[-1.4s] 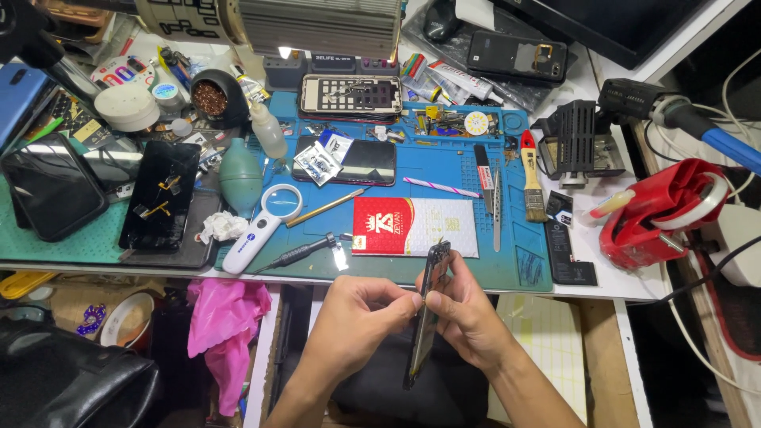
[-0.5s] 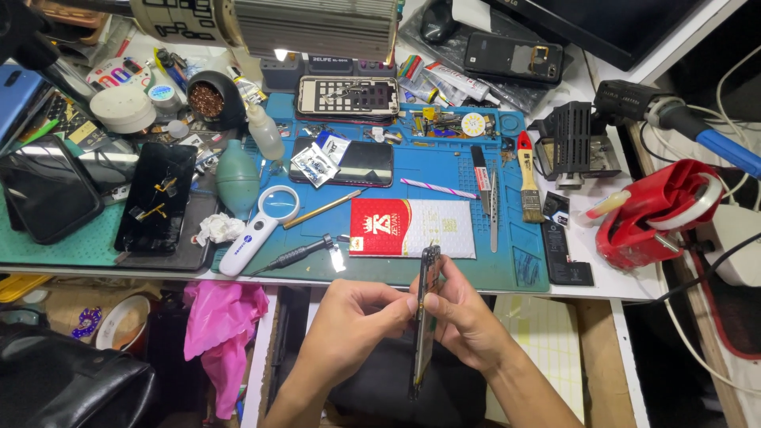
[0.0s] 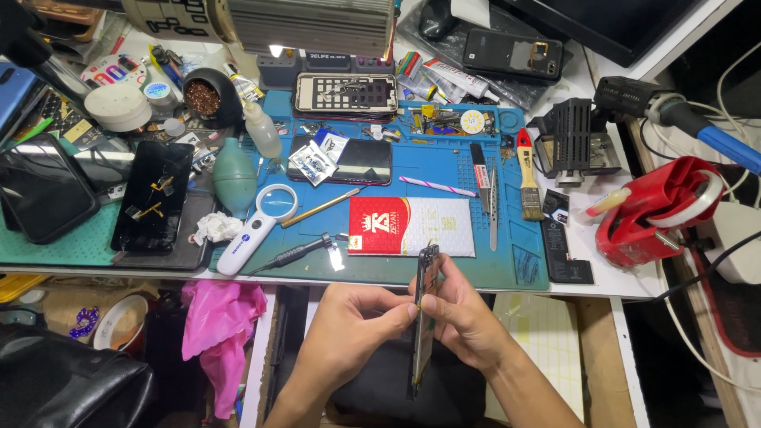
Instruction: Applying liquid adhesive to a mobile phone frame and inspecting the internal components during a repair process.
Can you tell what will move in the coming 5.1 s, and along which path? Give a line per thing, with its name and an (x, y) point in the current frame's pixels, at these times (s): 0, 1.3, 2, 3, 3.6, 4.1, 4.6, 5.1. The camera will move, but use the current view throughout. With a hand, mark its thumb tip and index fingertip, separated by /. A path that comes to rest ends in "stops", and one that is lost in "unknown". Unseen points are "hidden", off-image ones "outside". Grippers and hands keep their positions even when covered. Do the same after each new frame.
opened smartphone with exposed battery and circuit board: (423, 320) (428, 291) (418, 282) (413, 320) stops
left hand: (418, 308)/(424, 311) (418, 316)/(419, 290) (404, 300)/(408, 282) (403, 305)/(411, 310) (402, 305)/(409, 313) (400, 306)/(405, 318) (399, 305)/(404, 319) (406, 309)/(410, 316)
right hand: (422, 298)/(422, 273) (426, 286)/(434, 269) (414, 288)/(427, 266) (409, 307)/(393, 251) (406, 309)/(393, 252) (401, 313)/(387, 257) (402, 314)/(388, 261) (409, 309)/(396, 254)

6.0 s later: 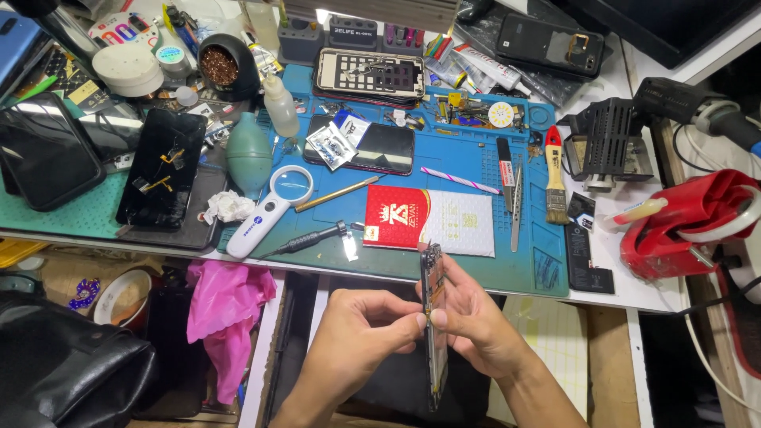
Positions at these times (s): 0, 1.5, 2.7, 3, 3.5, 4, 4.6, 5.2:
opened smartphone with exposed battery and circuit board: (435, 323) (438, 307) (436, 306) (427, 307) (429, 310) stops
left hand: (428, 316)/(427, 320) (430, 312)/(432, 303) (421, 307)/(431, 282) (420, 301)/(427, 286) (420, 306)/(425, 306) stops
right hand: (429, 313)/(417, 263) (434, 305)/(446, 233) (437, 287)/(408, 254) (428, 291)/(411, 250) (425, 301)/(413, 247) stops

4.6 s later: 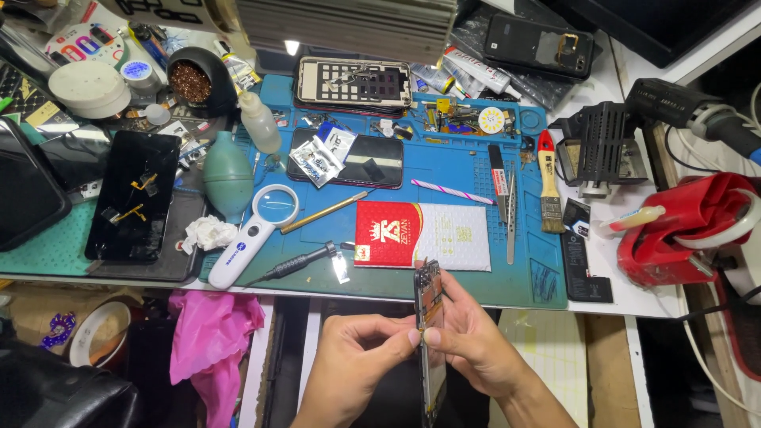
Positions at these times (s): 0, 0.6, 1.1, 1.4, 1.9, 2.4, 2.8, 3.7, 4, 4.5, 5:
left hand: (420, 335)/(424, 338) (419, 335)/(424, 336) (418, 332)/(422, 331) (417, 333)/(420, 334) (419, 333)/(427, 322) (424, 333)/(429, 328) (422, 334)/(428, 329) (421, 335)/(426, 327) (421, 335)/(426, 326) (419, 335)/(424, 321) (422, 332)/(427, 319)
right hand: (425, 334)/(411, 273) (425, 333)/(410, 272) (420, 332)/(423, 255) (419, 333)/(422, 258) (431, 331)/(420, 263) (430, 333)/(423, 261) (430, 333)/(423, 262) (428, 335)/(421, 264) (428, 335)/(422, 260) (429, 330)/(433, 255) (430, 330)/(446, 251)

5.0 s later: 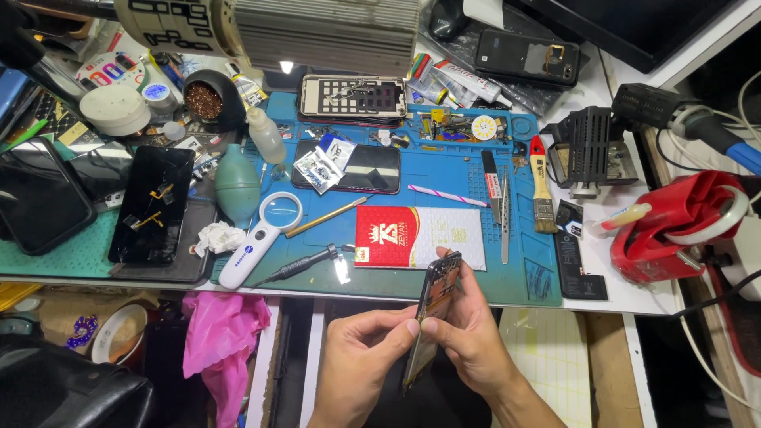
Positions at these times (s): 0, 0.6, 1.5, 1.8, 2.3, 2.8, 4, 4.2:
opened smartphone with exposed battery and circuit board: (432, 321) (429, 320) (432, 316) (432, 316) (432, 315) (441, 307) (407, 322) (406, 325)
left hand: (416, 325)/(421, 313) (415, 325)/(420, 313) (418, 321)/(425, 314) (419, 321)/(426, 315) (418, 321)/(425, 316) (423, 334)/(416, 295) (415, 302)/(410, 255) (414, 300)/(400, 246)
right hand: (423, 321)/(439, 250) (421, 320)/(437, 251) (426, 321)/(447, 249) (426, 321)/(447, 250) (425, 322)/(446, 250) (434, 305)/(448, 251) (419, 314)/(406, 288) (419, 315)/(405, 287)

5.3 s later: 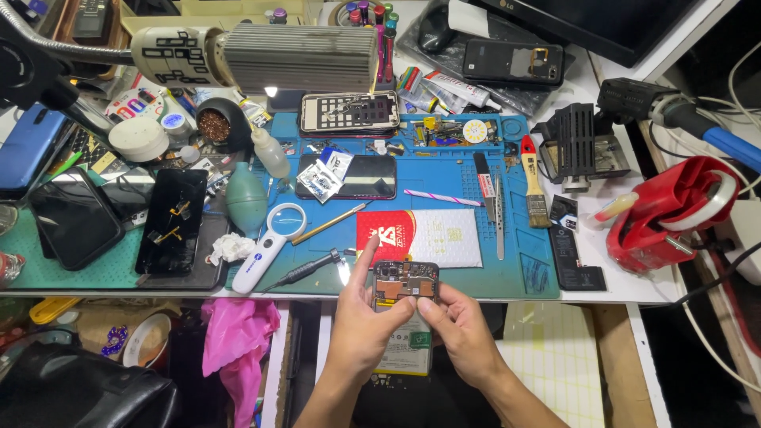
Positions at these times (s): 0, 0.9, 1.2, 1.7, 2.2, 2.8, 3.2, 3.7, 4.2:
opened smartphone with exposed battery and circuit board: (403, 326) (398, 326) (398, 327) (407, 306) (415, 291) (413, 300) (405, 312) (393, 339) (390, 353)
left hand: (414, 300)/(379, 236) (415, 300)/(363, 231) (416, 300)/(363, 233) (418, 317)/(335, 238) (417, 334)/(381, 258) (413, 342)/(381, 277) (428, 360)/(359, 280) (349, 318)/(290, 263) (392, 318)/(389, 299)
right hand: (420, 302)/(402, 288) (421, 303)/(400, 297) (420, 303)/(398, 294) (435, 285)/(417, 279) (451, 278)/(427, 274) (440, 283)/(424, 285) (431, 287)/(413, 283) (417, 298)/(400, 302) (407, 309)/(389, 315)

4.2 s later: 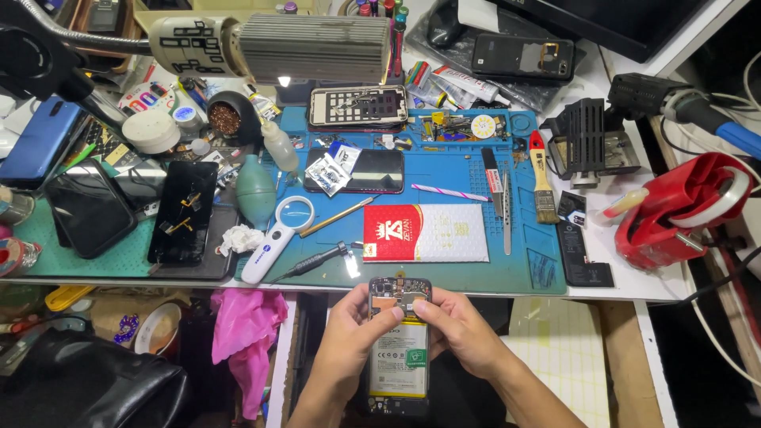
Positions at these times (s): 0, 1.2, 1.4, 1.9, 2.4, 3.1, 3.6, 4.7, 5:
opened smartphone with exposed battery and circuit board: (398, 346) (406, 322) (405, 323) (411, 332) (407, 338) (424, 301) (418, 301) (423, 294) (439, 286)
left hand: (401, 311)/(397, 292) (419, 275)/(412, 259) (415, 275)/(407, 261) (427, 285)/(416, 269) (422, 290)/(415, 277) (272, 218)/(272, 198) (447, 180)/(453, 162) (506, 86)/(534, 19) (509, 81)/(548, 10)
right hand: (416, 303)/(398, 309) (424, 300)/(420, 271) (423, 299)/(422, 277) (429, 283)/(426, 280) (422, 290)/(407, 282) (451, 266)/(441, 254) (446, 265)/(446, 253) (445, 262)/(428, 252) (442, 262)/(430, 264)

